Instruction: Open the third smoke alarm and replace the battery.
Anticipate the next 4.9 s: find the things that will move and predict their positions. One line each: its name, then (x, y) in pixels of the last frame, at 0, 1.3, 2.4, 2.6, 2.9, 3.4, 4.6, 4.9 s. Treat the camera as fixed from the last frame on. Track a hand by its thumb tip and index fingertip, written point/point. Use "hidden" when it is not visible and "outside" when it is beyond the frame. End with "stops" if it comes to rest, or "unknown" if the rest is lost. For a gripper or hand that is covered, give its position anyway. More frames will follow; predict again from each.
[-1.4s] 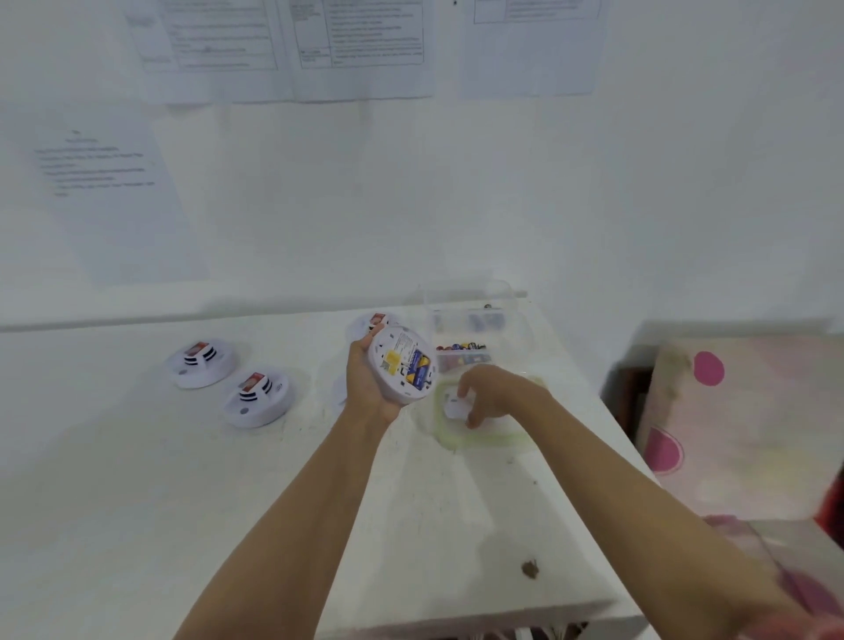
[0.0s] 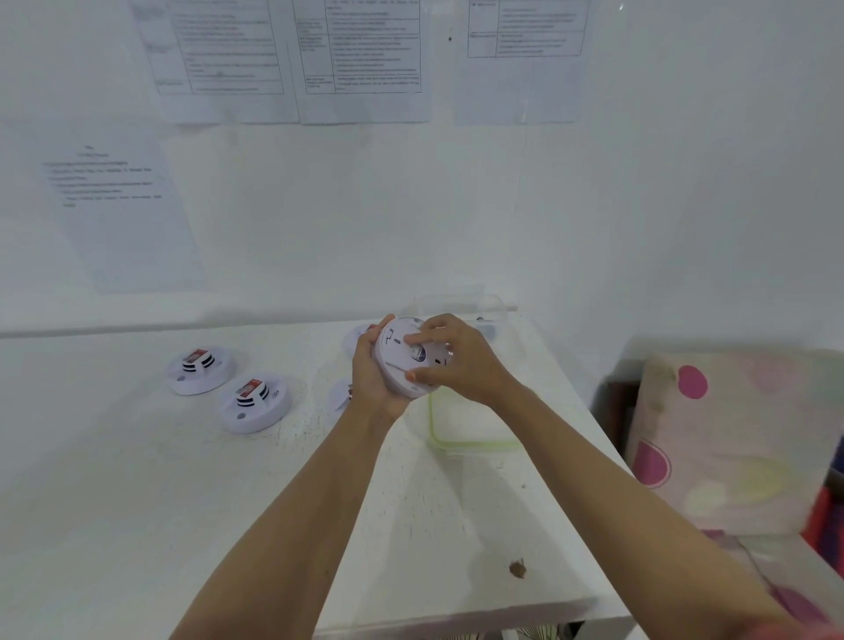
white round smoke alarm: (406, 356) (411, 340) (278, 323) (276, 320) (281, 320) (286, 320) (298, 344) (299, 344)
left hand: (387, 326)/(406, 320) (395, 321)/(391, 304) (263, 321)/(274, 307) (263, 312)/(278, 306) (262, 305)/(284, 303) (267, 307)/(284, 305) (275, 341)/(291, 332) (272, 342)/(283, 333)
right hand: (406, 375)/(403, 339) (413, 316)/(409, 307) (269, 340)/(291, 300) (273, 333)/(278, 297) (277, 332)/(290, 297) (282, 335)/(297, 300) (319, 344)/(315, 331) (321, 345)/(316, 331)

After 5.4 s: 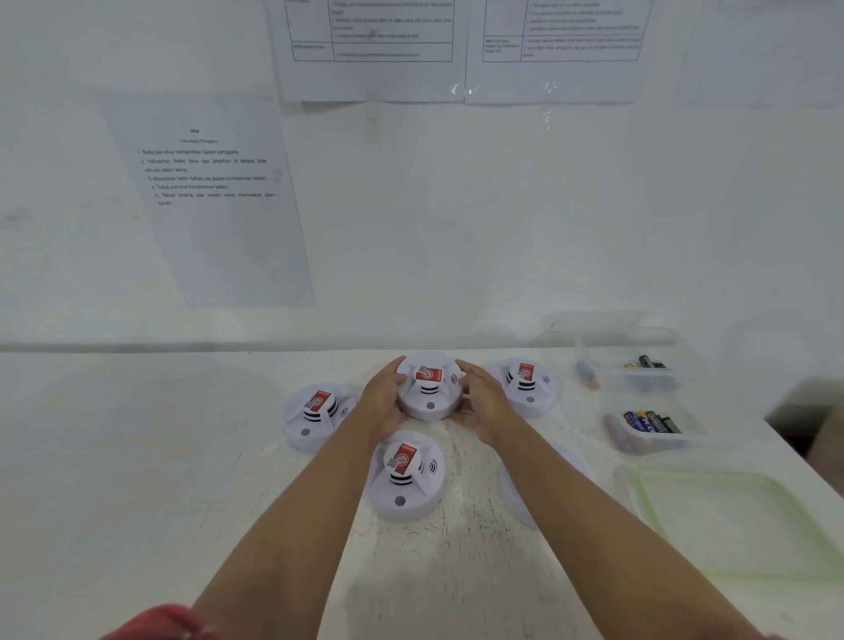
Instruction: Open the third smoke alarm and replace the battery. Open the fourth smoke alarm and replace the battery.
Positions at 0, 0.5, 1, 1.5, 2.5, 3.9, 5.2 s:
white round smoke alarm: (405, 475) (405, 475) (405, 475) (405, 475) (405, 475) (408, 473) (677, 364)
left hand: (401, 382)/(412, 366) (404, 381)/(418, 361) (405, 381)/(422, 363) (405, 381)/(417, 362) (407, 382)/(415, 373) (401, 452)/(397, 460) (713, 358)/(704, 347)
right hand: (463, 390)/(450, 366) (464, 389)/(451, 363) (464, 389)/(452, 364) (465, 388)/(452, 364) (464, 387)/(455, 364) (451, 475)/(442, 486) (713, 342)/(701, 307)

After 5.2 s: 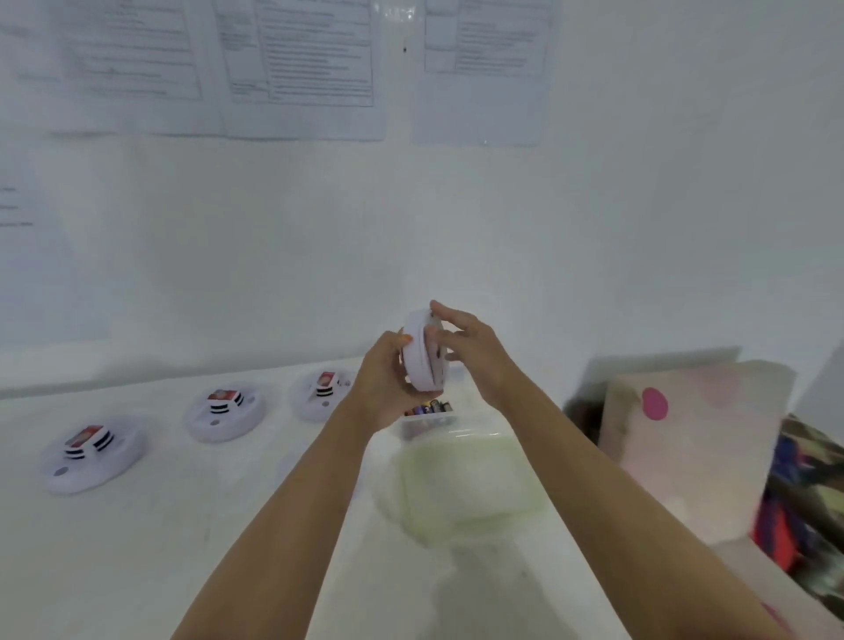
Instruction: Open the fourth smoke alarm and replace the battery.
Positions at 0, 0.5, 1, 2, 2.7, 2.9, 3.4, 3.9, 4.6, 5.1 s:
white round smoke alarm: (421, 352) (410, 365) (405, 371) (367, 409) (390, 351) (389, 349) (398, 348) stops
white mounting plate: (437, 350) (421, 358) (420, 364) (458, 489) stops
black AA battery: hidden hidden hidden (386, 415) (386, 415) (414, 347) (421, 345) (416, 352) (422, 355) (440, 381)
left hand: (421, 341)/(436, 335) (404, 332)/(434, 339) (395, 337)/(428, 346) (339, 387)/(383, 380) (372, 332)/(406, 329) (374, 328)/(406, 327) (382, 325)/(412, 327) (381, 330)/(410, 334) (383, 332)/(410, 337) (379, 329)/(400, 330)
right hand: (427, 330)/(428, 303) (412, 375)/(419, 347) (412, 383)/(415, 353) (445, 482)/(436, 443) (403, 370)/(418, 353) (399, 369)/(412, 355) (405, 360)/(419, 353) (411, 374)/(414, 351) (423, 362)/(412, 348) (457, 373)/(452, 365)

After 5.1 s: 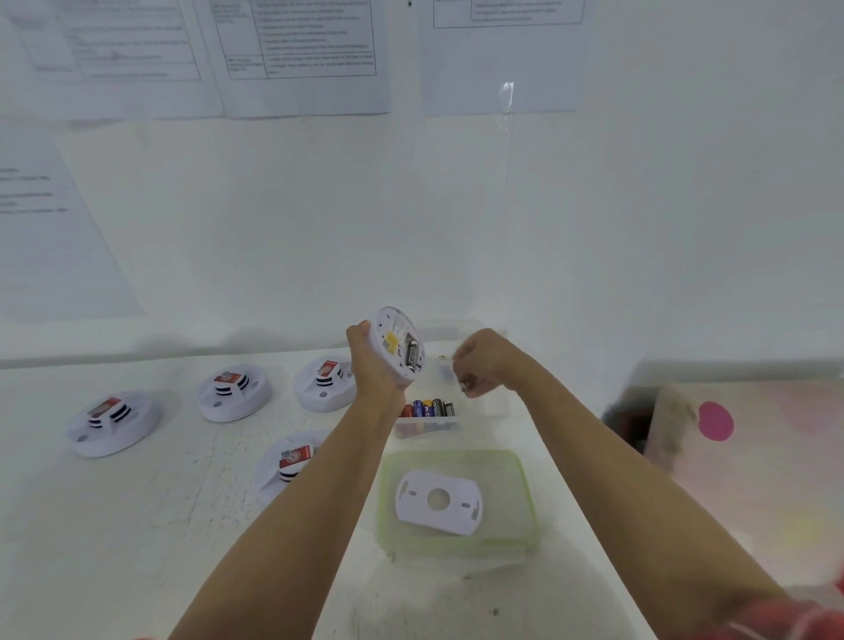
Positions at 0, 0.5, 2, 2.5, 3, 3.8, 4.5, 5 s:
white round smoke alarm: (396, 344) (385, 353) (375, 348) (362, 325) (362, 326) (376, 354) (365, 366) (373, 367)
black AA battery: (436, 382) (457, 407) stops
black AA battery: (414, 354) (414, 354) (484, 403) (481, 409) stops
blue and yellow AA battery: hidden hidden hidden (400, 359) (401, 362) (404, 370) (392, 377) (392, 353)
left hand: (372, 323)/(394, 325) (356, 335)/(385, 322) (343, 332)/(370, 320) (333, 314)/(359, 297) (331, 315)/(354, 299) (344, 340)/(383, 325) (333, 349)/(370, 334) (337, 349)/(377, 334)
right hand: (457, 375)/(453, 365) (429, 355)/(431, 341) (471, 386)/(466, 384) (405, 346)/(408, 342) (398, 359)/(406, 352) (393, 358)/(391, 364) (386, 361)/(383, 373) (387, 353)/(391, 336)

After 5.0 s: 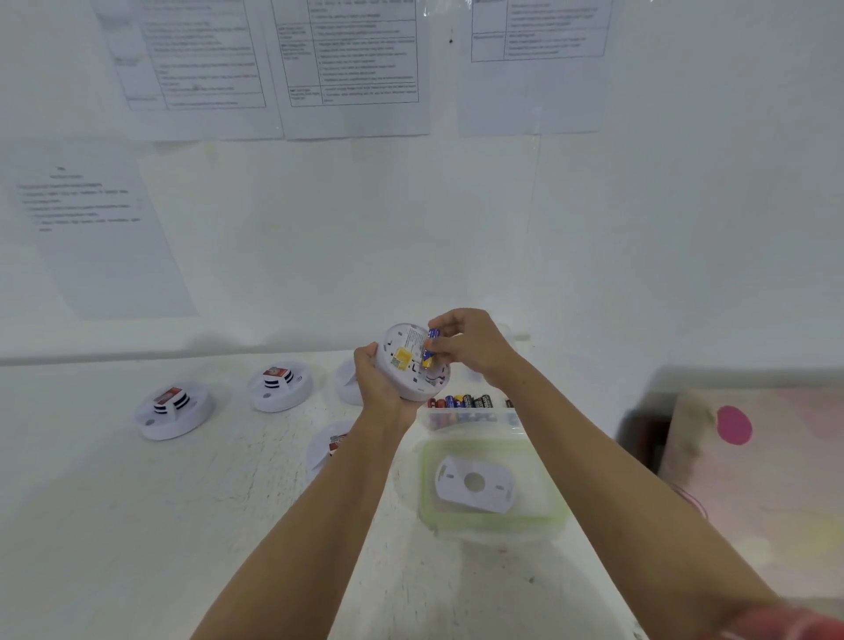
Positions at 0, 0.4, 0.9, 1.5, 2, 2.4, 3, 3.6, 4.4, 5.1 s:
white round smoke alarm: (413, 360) (413, 357) (418, 352) (416, 352) (418, 353) (419, 347) (414, 340) (411, 338) (407, 340) (379, 391)
blue and yellow AA battery: (430, 348) (430, 353) (433, 347) (438, 358) (432, 361) (432, 352) (415, 367) stops
blue and yellow AA battery: hidden hidden hidden hidden hidden hidden hidden hidden (455, 318) (365, 411)
left hand: (382, 344)/(416, 331) (386, 342)/(419, 332) (389, 337)/(423, 326) (385, 337)/(416, 325) (390, 337)/(423, 330) (395, 330)/(428, 325) (387, 324)/(413, 316) (385, 325)/(406, 315) (377, 327)/(406, 311) (350, 373)/(390, 361)
right hand: (427, 347)/(430, 332) (424, 370)/(428, 348) (430, 365)/(433, 337) (434, 356)/(442, 354) (430, 351)/(434, 355) (433, 367)/(438, 347) (467, 347)/(459, 336) (476, 357)/(481, 344) (443, 322)/(443, 319) (392, 395)/(404, 381)

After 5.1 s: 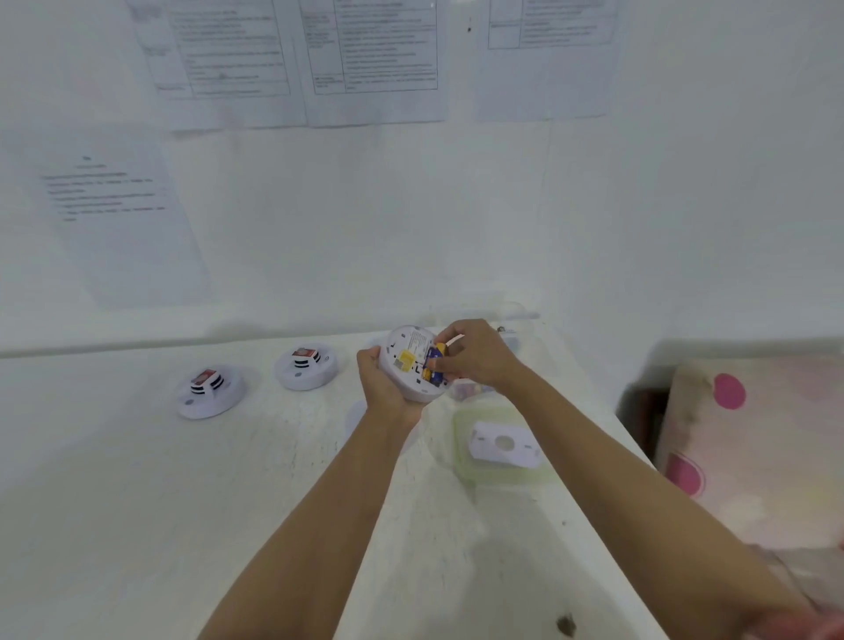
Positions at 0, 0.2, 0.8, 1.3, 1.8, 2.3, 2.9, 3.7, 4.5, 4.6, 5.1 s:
white round smoke alarm: (414, 363) (414, 358) (425, 357) (423, 347) (429, 372) (416, 405) (407, 390) (341, 372) (355, 368) stops
white mounting plate: (505, 443) (505, 443) (505, 443) (505, 443) (505, 443) (493, 441) (420, 381) (342, 370) (357, 364) (361, 361) (369, 366)
blue and yellow AA battery: (438, 363) (440, 358) (459, 360) (465, 353) (466, 411) (466, 411) hidden hidden hidden hidden hidden
left hand: (386, 347)/(423, 334) (384, 341)/(421, 328) (400, 341)/(434, 337) (391, 332)/(426, 322) (397, 352)/(425, 345) (379, 389)/(409, 374) (373, 369)/(410, 352) (307, 355)/(349, 338) (321, 349)/(360, 336) (324, 350)/(362, 336) (330, 350)/(364, 338)
right hand: (428, 366)/(439, 352) (428, 361)/(437, 344) (443, 357)/(452, 355) (442, 366)/(441, 332) (475, 385)/(468, 365) (493, 460)/(487, 429) (414, 402)/(408, 370) (328, 393)/(334, 352) (344, 391)/(357, 341) (345, 387)/(363, 344) (354, 386)/(364, 337)

